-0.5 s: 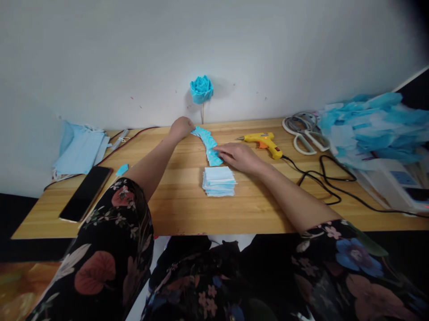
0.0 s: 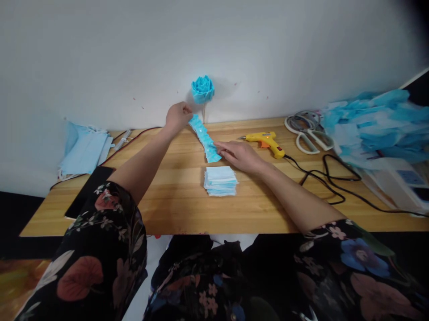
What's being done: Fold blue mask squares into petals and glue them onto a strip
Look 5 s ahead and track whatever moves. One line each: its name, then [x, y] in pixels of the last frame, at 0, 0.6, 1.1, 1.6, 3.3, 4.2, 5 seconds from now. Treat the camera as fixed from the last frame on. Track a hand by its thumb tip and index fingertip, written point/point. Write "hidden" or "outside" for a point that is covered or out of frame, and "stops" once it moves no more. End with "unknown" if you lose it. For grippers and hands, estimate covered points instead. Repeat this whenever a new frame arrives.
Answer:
left hand: [189, 117]/[191, 114] [190, 106]/[193, 102] [199, 141]/[203, 141] stops
right hand: [221, 152]/[211, 145] [218, 156]/[207, 143] [220, 156]/[207, 143] [220, 157]/[208, 144] [224, 149]/[219, 141] [218, 152]/[216, 153] [223, 144]/[225, 149]

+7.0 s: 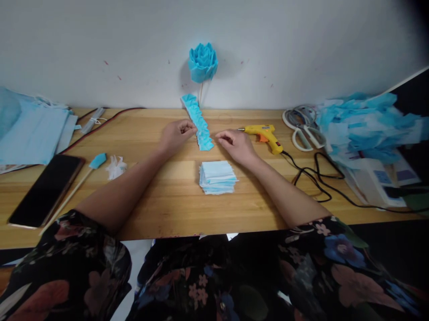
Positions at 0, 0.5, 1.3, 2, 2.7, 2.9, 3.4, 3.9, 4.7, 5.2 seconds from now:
left hand: [196, 130]/[195, 133] [202, 134]/[203, 135] [201, 136]/[208, 138] [196, 130]/[204, 132] [193, 131]/[202, 132] [199, 154]/[212, 158] [212, 244]/[220, 236] [208, 225]/[212, 225] [199, 175]/[207, 167] [218, 184]/[228, 157]
right hand: [218, 139]/[214, 140] [214, 141]/[211, 142] [215, 141]/[212, 143] [235, 120]/[237, 129] [246, 270]/[242, 281] [215, 247]/[213, 251] [207, 221]/[204, 224] unknown

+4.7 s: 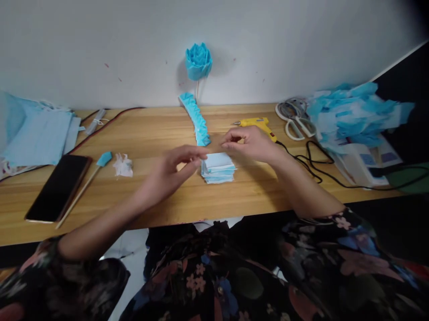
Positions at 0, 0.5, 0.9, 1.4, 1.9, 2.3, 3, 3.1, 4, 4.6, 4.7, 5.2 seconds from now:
light blue mask square: [218, 160] [218, 160] [217, 159] [215, 158] [224, 154] [225, 148] [240, 131] [250, 121] [236, 121] [230, 129] [230, 131] [228, 137]
left hand: [202, 164]/[208, 157] [218, 174]/[227, 148] [220, 175]/[224, 141] [212, 156]/[219, 159] [218, 164]/[217, 168] [213, 153]/[214, 160] [213, 159]/[206, 166] [212, 159]/[208, 165] [209, 162]/[220, 145] [228, 132]/[223, 134] [228, 133]/[223, 137] [224, 136]/[227, 134]
right hand: [221, 146]/[223, 149] [221, 156]/[229, 158] [220, 164]/[221, 161] [223, 160]/[226, 164] [232, 154]/[235, 152] [229, 146]/[234, 145] [243, 129]/[244, 129] [252, 120]/[248, 119] [240, 127]/[237, 119] [231, 135]/[229, 132] [231, 135]/[230, 133] [236, 136]/[233, 136]

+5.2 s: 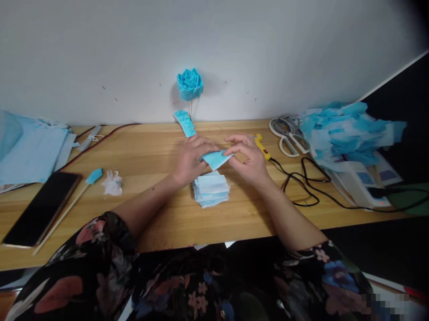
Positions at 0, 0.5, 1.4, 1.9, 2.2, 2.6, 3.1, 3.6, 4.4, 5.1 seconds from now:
light blue mask square: [216, 159] [221, 152] [203, 134] [207, 140] [209, 140] [210, 139] [215, 141] [217, 136] [207, 140] [212, 140]
left hand: [216, 154]/[219, 152] [220, 154]/[213, 159] [204, 136]/[201, 138] [212, 141]/[207, 145] [206, 133]/[205, 149] [213, 148]/[207, 148] [212, 148]/[206, 150] [213, 142]/[206, 150] [207, 137]/[200, 149] [210, 139]/[206, 153]
right hand: [227, 154]/[224, 155] [225, 147]/[224, 151] [222, 136]/[222, 122] [216, 146]/[218, 146] [218, 144]/[221, 145] [219, 142]/[222, 143] [213, 148]/[215, 132] [213, 147]/[215, 132] [215, 156]/[209, 133] [218, 149]/[211, 153]

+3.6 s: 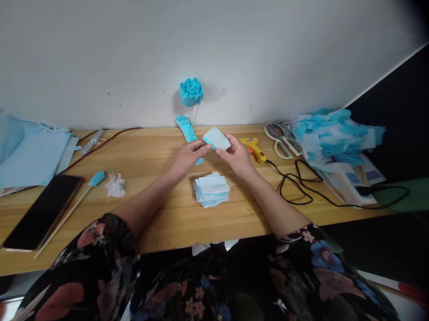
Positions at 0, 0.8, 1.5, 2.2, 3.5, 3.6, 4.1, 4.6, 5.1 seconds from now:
light blue mask square: [217, 139] [207, 143] [212, 143] [210, 139] [212, 138] [212, 138] [216, 144] [216, 147] [217, 153]
right hand: [213, 150]/[215, 135] [215, 158]/[209, 137] [218, 152]/[211, 155] [216, 148]/[217, 150] [215, 147]/[216, 142] [215, 147]/[215, 143] [214, 150]/[217, 150] [221, 142]/[219, 137] [220, 148]/[220, 146]

